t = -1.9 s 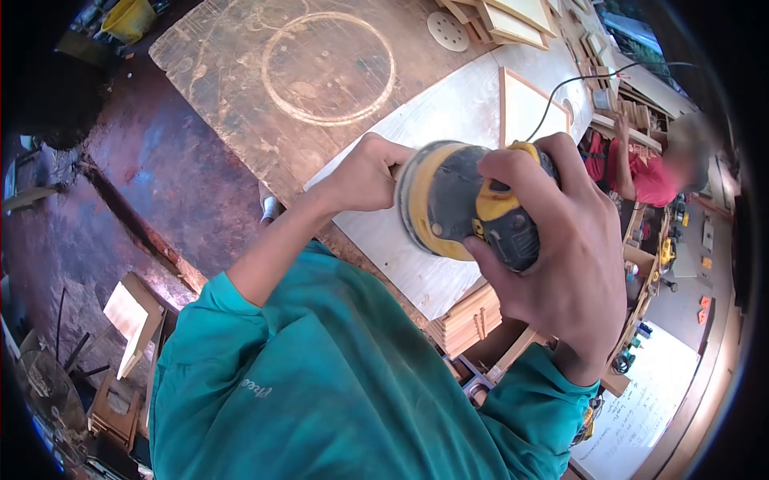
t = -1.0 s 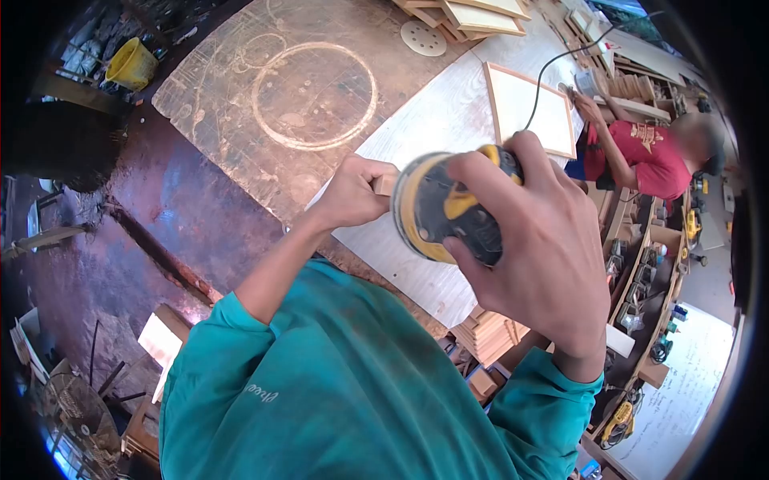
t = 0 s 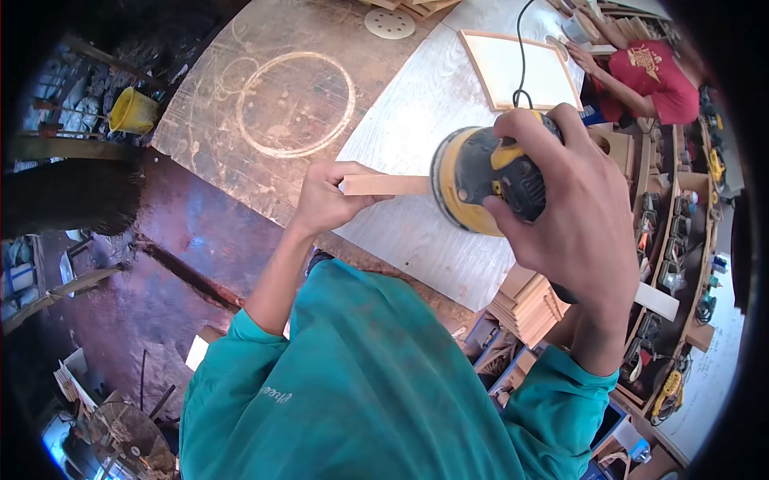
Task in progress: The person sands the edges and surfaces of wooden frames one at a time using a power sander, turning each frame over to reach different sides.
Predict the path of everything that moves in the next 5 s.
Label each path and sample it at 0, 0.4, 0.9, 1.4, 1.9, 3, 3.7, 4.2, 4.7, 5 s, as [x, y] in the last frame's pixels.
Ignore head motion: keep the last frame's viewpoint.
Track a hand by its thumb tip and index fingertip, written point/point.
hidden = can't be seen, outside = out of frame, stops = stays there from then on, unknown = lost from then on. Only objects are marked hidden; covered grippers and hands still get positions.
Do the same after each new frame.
yellow and black orbital sander: [490, 180] [551, 183] [637, 227] [619, 205] [474, 161] [388, 157] [620, 167] [607, 228] [544, 201] [493, 183]
wooden frame with pale panel: [415, 186] [441, 175] [482, 196] [467, 183] [409, 172] [378, 173] [473, 157] [442, 165] [395, 206] [385, 228]
left hand: [377, 190]/[387, 181] [377, 182]/[377, 173] [373, 193]/[371, 183] [373, 184]/[366, 172] [376, 182]/[380, 172] [382, 185]/[383, 169] [370, 188]/[370, 164] [335, 172]/[313, 150] [314, 240]/[306, 230] [309, 288]/[306, 289]
right hand: [514, 196]/[513, 136] [564, 190]/[578, 144] [648, 222]/[663, 193] [627, 207]/[645, 171] [496, 179]/[491, 119] [430, 173]/[381, 108] [629, 160]/[643, 131] [612, 228]/[635, 210] [550, 196]/[570, 167] [491, 174]/[506, 145]

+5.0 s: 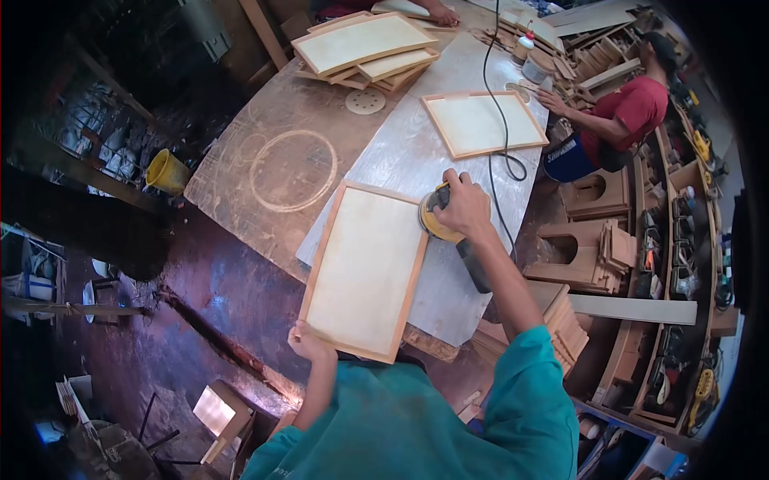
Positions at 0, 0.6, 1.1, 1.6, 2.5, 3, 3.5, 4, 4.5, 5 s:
yellow and black orbital sander: [442, 212] [372, 182] [334, 173] [341, 168] [390, 174] [339, 204] [405, 186] [374, 193] [364, 195] [358, 197]
wooden frame with pale panel: [365, 271] [367, 268] [361, 262] [375, 260] [398, 270] [398, 276] [397, 277] [412, 273] stops
left hand: [297, 319]/[297, 322] [326, 298]/[320, 304] [330, 293]/[326, 301] [345, 299]/[339, 309] [350, 267]/[332, 246] [335, 246]/[314, 231] [351, 212]/[346, 203] [347, 243]/[342, 244] stops
right hand: [439, 205]/[446, 178] [370, 172]/[374, 147] [325, 159]/[326, 137] [328, 155]/[328, 131] [385, 160]/[377, 137] [330, 197]/[320, 175] [396, 170]/[392, 145] [364, 180]/[358, 155] [354, 179]/[351, 163] [342, 178]/[335, 162]

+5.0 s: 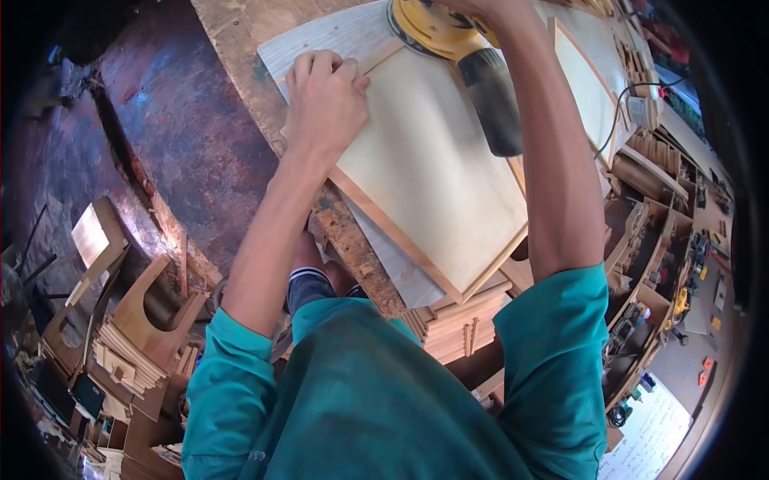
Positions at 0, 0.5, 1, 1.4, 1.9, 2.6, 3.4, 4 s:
yellow and black orbital sander: [440, 24] [467, 59] [495, 146] [418, 97] [482, 71] [482, 73] [455, 65] [467, 38]
wooden frame with pale panel: [427, 174] [420, 181] [413, 206] [405, 203] [399, 165] [391, 173] [379, 157] [377, 137]
left hand: [359, 77]/[356, 64] [363, 82]/[360, 70] [310, 162]/[292, 152] [287, 172]/[288, 180] [285, 164]/[287, 185] [286, 187]/[295, 195] [302, 90]/[292, 47] [304, 86]/[281, 47]
right hand: outside [468, 24]/outside [504, 129]/[524, 96] [369, 69]/[369, 21] [486, 50]/[503, 20] [483, 52]/[508, 22] [461, 43]/[481, 15] [471, 6]/outside

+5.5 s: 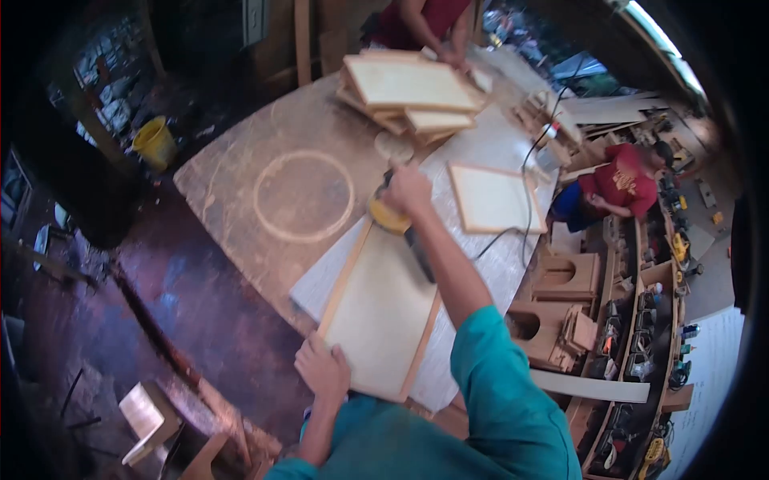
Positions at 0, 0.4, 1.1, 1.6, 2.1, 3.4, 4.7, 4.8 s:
yellow and black orbital sander: [392, 208] [396, 222] [356, 227] [377, 227] [391, 233] [388, 231] [399, 231] [398, 232]
wooden frame with pale panel: [380, 312] [384, 314] [384, 322] [383, 326] [382, 331] [380, 321] stops
left hand: [332, 345]/[307, 333] [334, 357]/[327, 365] [346, 371]/[340, 379] [358, 382]/[347, 384] [366, 389]/[354, 384] [364, 379]/[352, 372] stops
right hand: [386, 189]/[393, 163] [391, 204]/[395, 177] [347, 215]/[346, 181] [367, 206]/[374, 176] [384, 213]/[395, 182] [386, 203]/[395, 184] [387, 208]/[401, 183] [386, 210]/[400, 184]

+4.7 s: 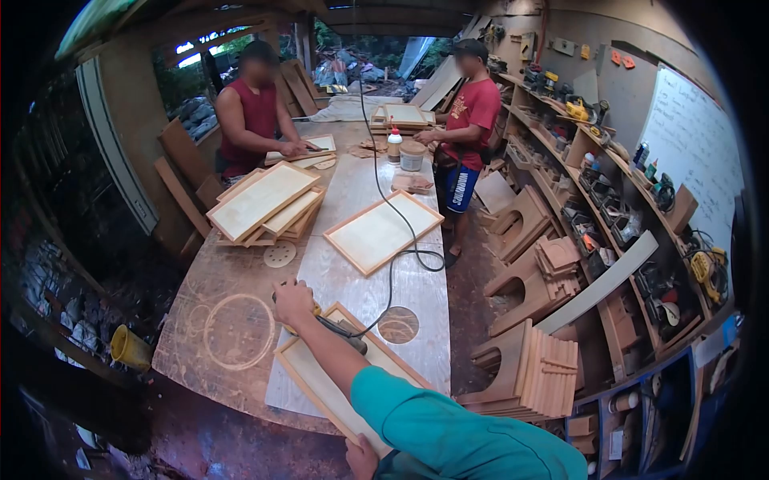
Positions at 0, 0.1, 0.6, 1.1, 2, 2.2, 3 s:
left hand: [362, 432]/[358, 435] [362, 434]/[356, 436] [365, 432]/[357, 435] [365, 432]/[358, 435] [359, 433]/[357, 434] [360, 431]/[360, 434] [371, 429]/[377, 435]

